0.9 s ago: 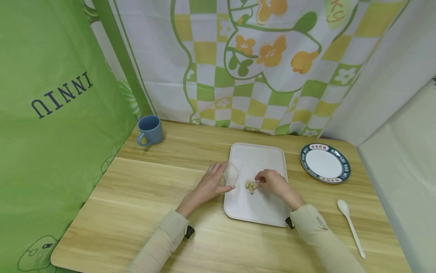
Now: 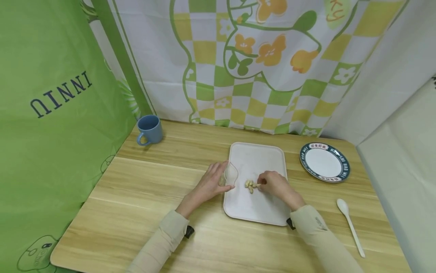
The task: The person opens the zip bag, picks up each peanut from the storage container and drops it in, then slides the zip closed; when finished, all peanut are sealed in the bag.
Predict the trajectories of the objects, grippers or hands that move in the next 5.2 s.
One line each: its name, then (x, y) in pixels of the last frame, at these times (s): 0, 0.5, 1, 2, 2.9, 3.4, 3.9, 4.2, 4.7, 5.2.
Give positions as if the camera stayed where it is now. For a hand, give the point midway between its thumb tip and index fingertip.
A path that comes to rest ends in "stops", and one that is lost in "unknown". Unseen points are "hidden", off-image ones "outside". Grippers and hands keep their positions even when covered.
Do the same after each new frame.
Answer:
peanut in shell: (255, 185) (253, 173) (240, 170) (230, 177) hidden hidden hidden hidden hidden hidden
peanut in shell: (251, 183) (251, 183) (251, 183) (251, 183) (251, 183) (251, 183) (250, 182) (247, 178) (241, 169) hidden
right hand: (261, 185) (258, 176) (245, 172) (236, 176) (247, 168) (253, 183) (254, 181) (254, 176) (244, 169) (237, 176)

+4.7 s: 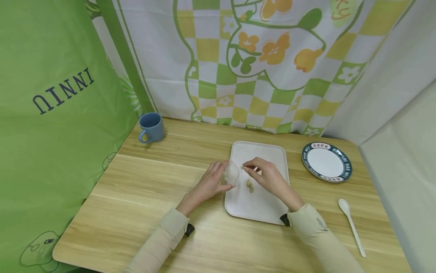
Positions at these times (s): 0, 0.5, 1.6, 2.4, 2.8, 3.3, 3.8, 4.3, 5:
peanut in shell: (251, 189) (251, 189) (251, 189) (252, 186) (252, 174) (242, 168) (236, 173) (232, 176) hidden
right hand: (246, 168) (238, 175) (255, 182) (257, 186) (258, 176) (248, 170) (241, 173) (238, 176) (246, 169)

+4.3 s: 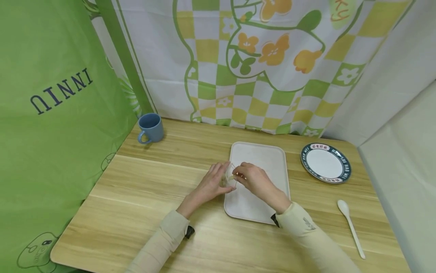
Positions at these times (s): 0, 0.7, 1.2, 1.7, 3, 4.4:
peanut in shell: (247, 184) (247, 184) (247, 184) (247, 184) (238, 172) hidden
right hand: (237, 177) (246, 170) (254, 180) (250, 182) (242, 172) (240, 173)

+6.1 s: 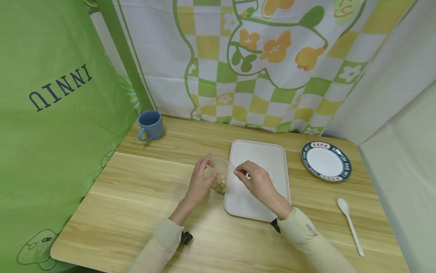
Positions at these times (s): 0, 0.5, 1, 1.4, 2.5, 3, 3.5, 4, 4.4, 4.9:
left hand: (220, 162) (214, 163) (222, 170) (224, 172) (226, 171) (227, 171) (227, 170) (228, 171) (226, 169) (223, 168)
right hand: (238, 172) (240, 170) (229, 170) (228, 172) (230, 174) (231, 173) (231, 174) (232, 174) (237, 174) (242, 174)

